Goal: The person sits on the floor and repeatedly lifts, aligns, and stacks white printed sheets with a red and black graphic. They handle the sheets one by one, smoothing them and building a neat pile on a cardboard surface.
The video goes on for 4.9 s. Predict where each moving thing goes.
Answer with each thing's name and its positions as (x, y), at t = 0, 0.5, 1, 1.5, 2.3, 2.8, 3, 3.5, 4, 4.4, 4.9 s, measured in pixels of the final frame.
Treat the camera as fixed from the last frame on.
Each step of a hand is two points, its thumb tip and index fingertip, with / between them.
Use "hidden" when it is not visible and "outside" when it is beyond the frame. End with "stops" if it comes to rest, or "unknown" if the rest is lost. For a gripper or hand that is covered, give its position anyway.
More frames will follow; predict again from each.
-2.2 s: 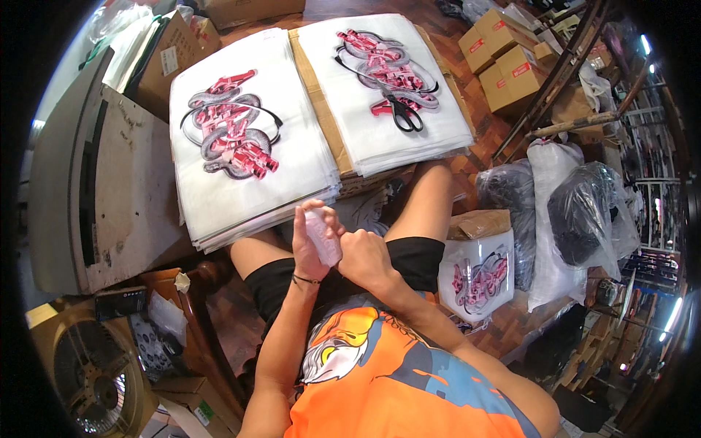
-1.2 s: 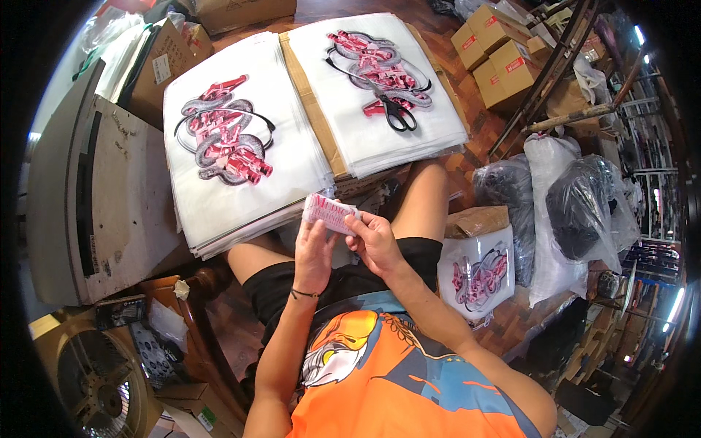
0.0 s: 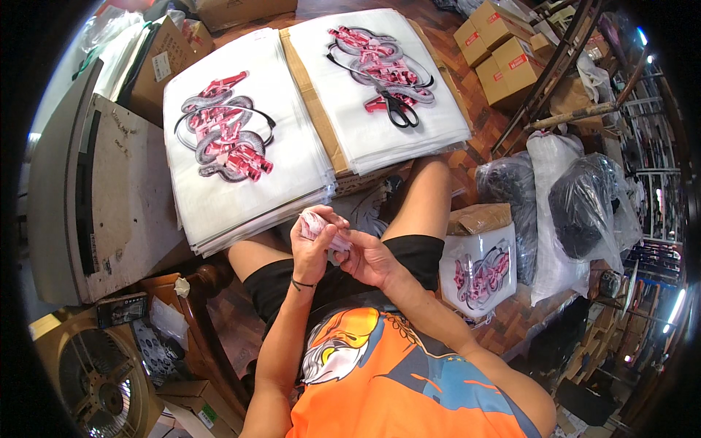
small pink and white label bundle: (323, 231) (321, 233) (333, 248) (334, 257) (323, 259) (324, 258) (329, 258) (325, 257) (318, 255) (317, 242) (347, 228)
left hand: (334, 228)/(328, 203) (333, 222)/(326, 209) (330, 230)/(347, 224) (323, 233)/(347, 223) (322, 241)/(340, 226) (320, 232)/(342, 220) (319, 229)/(343, 220) (307, 222)/(336, 217) (300, 217)/(325, 218) (310, 215)/(319, 215) (338, 208)/(347, 205)
right hand: (345, 227)/(335, 232) (340, 233)/(329, 235) (347, 271)/(322, 215) (348, 277)/(319, 213) (341, 285)/(306, 219) (337, 276)/(307, 223) (339, 274)/(310, 221) (338, 274)/(312, 221) (332, 267)/(311, 230) (330, 244)/(331, 243) (352, 231)/(348, 223)

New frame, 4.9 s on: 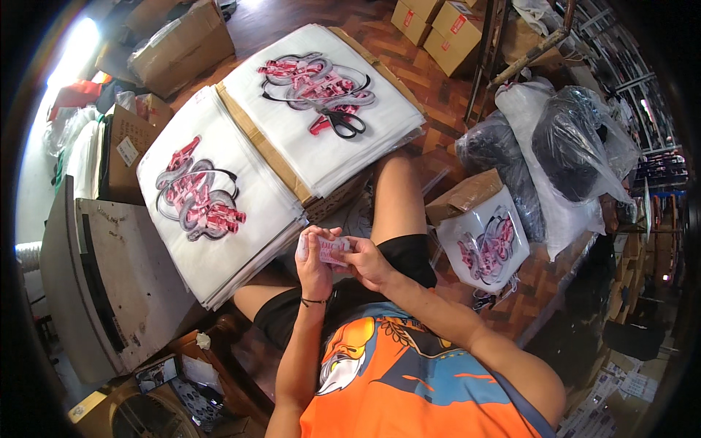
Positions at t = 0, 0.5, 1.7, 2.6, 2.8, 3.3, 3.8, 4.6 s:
small pink and white label bundle: (326, 250) (307, 258) (313, 257) (341, 226) stops
left hand: (311, 235)/(320, 229) (298, 237)/(306, 242) (305, 242)/(314, 235) (252, 236)/(264, 229) (248, 239)/(254, 230) (251, 237)/(260, 229) (242, 239)/(257, 228) (199, 235)/(241, 225)
right hand: (333, 251)/(328, 244) (335, 289)/(318, 237) (331, 268)/(331, 240) (342, 229)/(336, 229) stops

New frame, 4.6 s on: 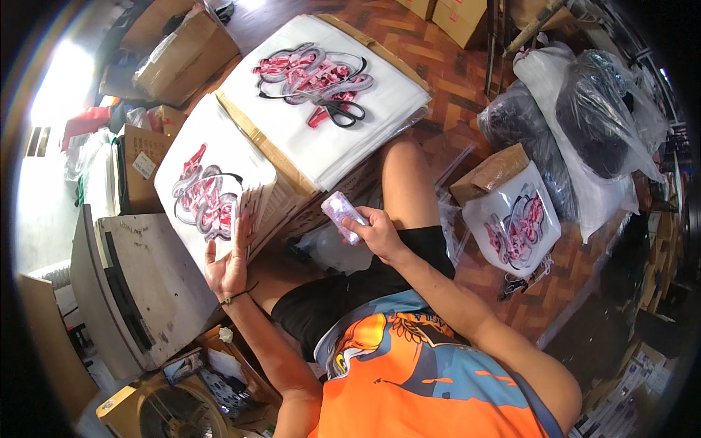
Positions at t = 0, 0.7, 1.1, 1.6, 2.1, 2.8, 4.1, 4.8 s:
small pink and white label bundle: (345, 217) (344, 218) (344, 218) (343, 219) (343, 219) (331, 65) (306, 186) (328, 277)
left hand: (211, 241)/(252, 226) (191, 244)/(226, 226) (247, 231)/(232, 207) (260, 215)/(253, 228) (261, 219)/(267, 215) (286, 220)/(278, 211) (277, 222)/(270, 211) (337, 271)/(343, 261)
right hand: (344, 221)/(341, 222) (344, 222)/(341, 222) (344, 220)/(341, 222) (344, 222)/(342, 223) (343, 224)/(340, 224) (326, 67)/(335, 56) (308, 176)/(307, 171) (325, 269)/(318, 263)

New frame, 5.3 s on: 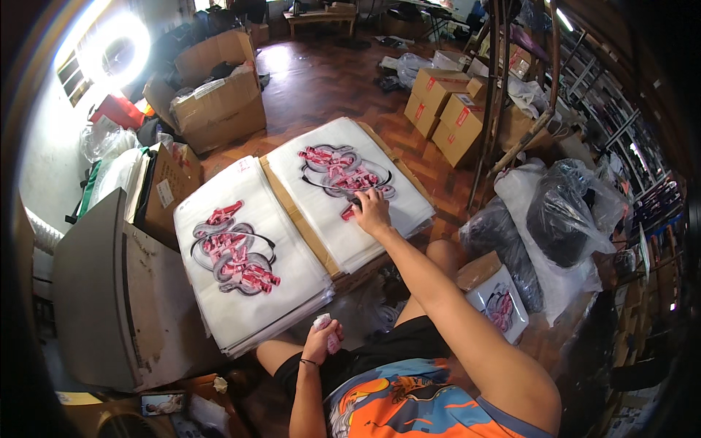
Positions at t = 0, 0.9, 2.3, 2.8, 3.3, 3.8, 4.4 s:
small pink and white label bundle: (326, 333) (327, 322) (320, 325) (309, 323) (310, 324) (315, 326) (326, 326)
black-handled scissors: (359, 203) hidden (269, 255) stops
stack of white printed sheets: (344, 184) (344, 184) (344, 184) (346, 184) (362, 183) (362, 184) (354, 184)
left hand: (334, 320)/(336, 325) (338, 320)/(339, 327) (334, 322)/(331, 331) (318, 323)/(318, 331) (323, 327)/(319, 335) (326, 322)/(326, 327) (335, 325)/(338, 327)
right hand: (350, 210)/(356, 195) (386, 224)/(385, 218) (379, 198)/(401, 181) (376, 200)/(394, 186) (411, 186)/(397, 188) (379, 224)/(381, 220) (364, 222)/(364, 224)

